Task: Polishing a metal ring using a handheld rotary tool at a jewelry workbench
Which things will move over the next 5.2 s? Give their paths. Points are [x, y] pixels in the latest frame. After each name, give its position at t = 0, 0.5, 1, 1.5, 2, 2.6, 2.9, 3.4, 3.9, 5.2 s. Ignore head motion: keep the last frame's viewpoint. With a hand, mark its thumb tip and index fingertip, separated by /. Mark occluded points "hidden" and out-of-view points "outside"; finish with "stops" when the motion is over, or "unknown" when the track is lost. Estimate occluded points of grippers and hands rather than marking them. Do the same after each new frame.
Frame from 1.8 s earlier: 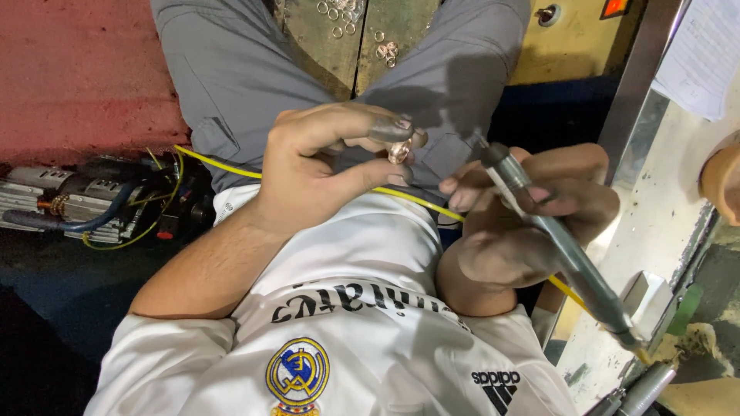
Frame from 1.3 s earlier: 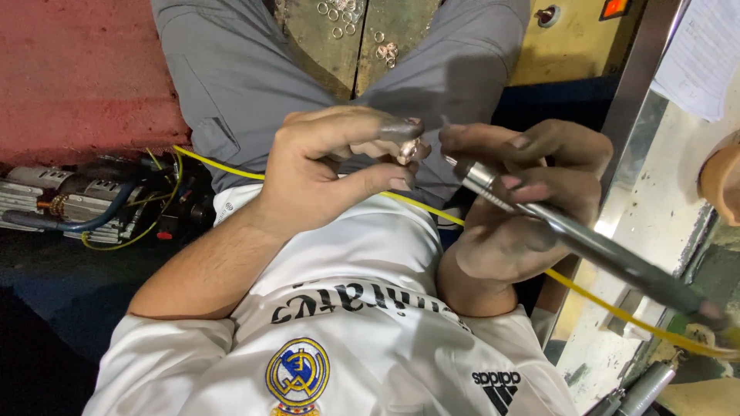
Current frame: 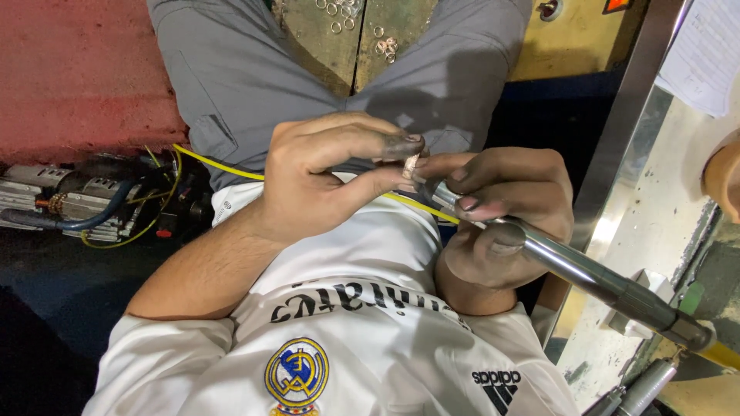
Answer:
left hand: [412, 177]/[402, 157] [411, 175]/[399, 157] [414, 175]/[403, 153] [416, 183]/[398, 155] [413, 180]/[395, 158] [415, 182]/[391, 160] [417, 181]/[389, 160] [412, 180]/[386, 162] [414, 176]/[390, 163] [414, 175]/[395, 157]

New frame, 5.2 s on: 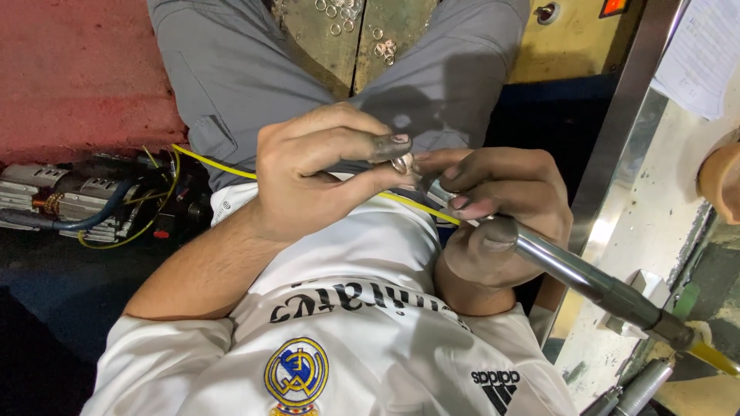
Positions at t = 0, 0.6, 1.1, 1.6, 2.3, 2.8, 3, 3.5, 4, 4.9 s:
left hand: [414, 176]/[395, 158] [413, 179]/[394, 163] [418, 182]/[394, 159] [419, 184]/[396, 163] [416, 182]/[381, 166] [418, 184]/[387, 161] [422, 183]/[390, 160] [423, 184]/[390, 165] [422, 185]/[387, 166] [410, 178]/[399, 164]
right hand: [507, 237]/[469, 200] [504, 236]/[462, 202] [507, 235]/[467, 205] [507, 240]/[465, 211] [496, 242]/[459, 206] [505, 234]/[466, 204] [509, 236]/[471, 201] [511, 240]/[466, 208] [502, 236]/[465, 203] [495, 249]/[464, 222]

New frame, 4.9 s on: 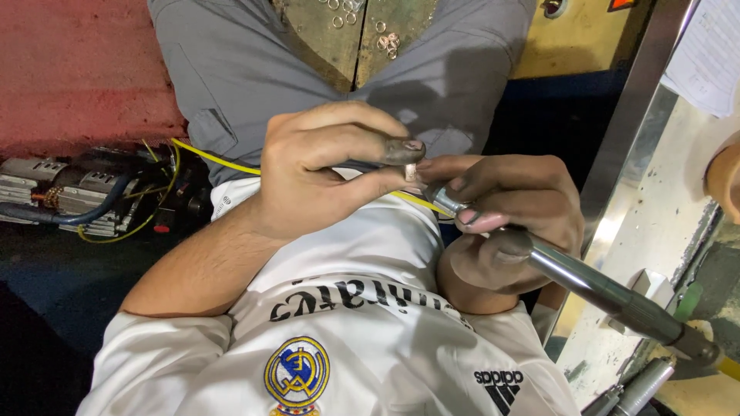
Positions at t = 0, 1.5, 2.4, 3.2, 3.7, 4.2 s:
right hand: [503, 250]/[471, 221] [460, 239]/[473, 218] [494, 245]/[472, 209] [498, 247]/[467, 212] [503, 251]/[472, 218] [488, 248]/[471, 214]

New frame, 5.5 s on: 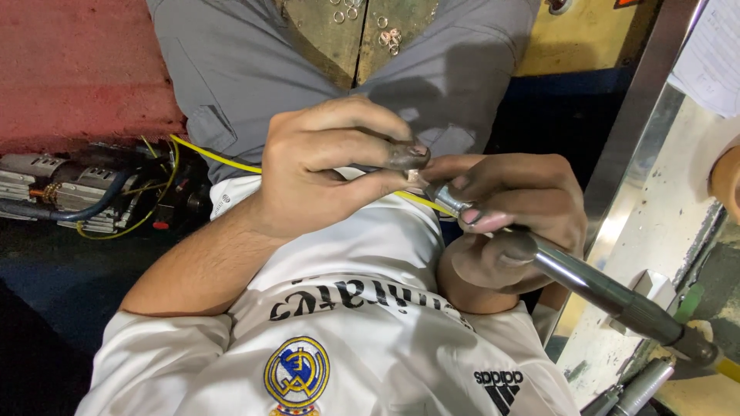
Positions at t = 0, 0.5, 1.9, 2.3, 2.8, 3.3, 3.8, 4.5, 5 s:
rose gold metal ring: [413, 177] [414, 173] [410, 168] [412, 166] [415, 158] [411, 159] [409, 161] [410, 159] [404, 157]
handheld rotary tool with yellow cable: [571, 273] [578, 270] [571, 268] [578, 271] [584, 273] [571, 271] [570, 269] [579, 274] [592, 259]
left hand: [420, 180]/[400, 169] [424, 179]/[402, 165] [427, 184]/[405, 160] [429, 188]/[410, 157] [426, 173]/[417, 142] [425, 176]/[407, 152] [425, 180]/[406, 153] [421, 181]/[409, 143] [420, 173]/[405, 143]
right hand: [469, 248]/[473, 222] [522, 245]/[481, 213] [513, 250]/[472, 213] [506, 251]/[476, 215] [537, 255]/[492, 211] [498, 236]/[466, 214] [461, 252]/[475, 215] [531, 247]/[502, 218] [601, 268]/[577, 208]

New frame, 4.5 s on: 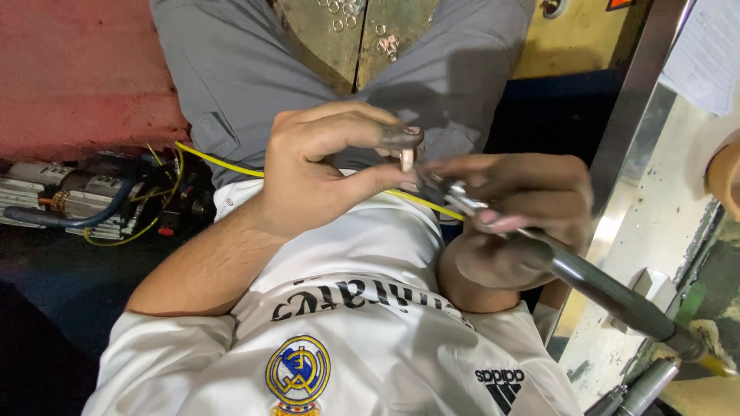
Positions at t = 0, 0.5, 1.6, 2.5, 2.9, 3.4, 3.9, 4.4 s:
rose gold metal ring: [407, 159] [402, 157] [401, 165] [411, 191] [435, 200] [427, 209] [424, 197] [409, 207]
handheld rotary tool with yellow cable: [571, 269] [585, 254] [558, 265] [558, 209] [525, 210] [521, 221] [521, 232] [511, 232]
left hand: [418, 180]/[406, 144] [418, 173]/[402, 144] [410, 174]/[399, 153] [421, 193]/[406, 178] [401, 203]/[425, 202] [397, 221]/[407, 210] [414, 210]/[397, 183] [409, 227]/[393, 190]
right hand: [525, 243]/[497, 215] [594, 263]/[570, 205] [515, 248]/[466, 198] [540, 200]/[560, 179] [505, 208]/[442, 188] [447, 194]/[510, 203] [428, 214]/[498, 220] [423, 234]/[487, 222]

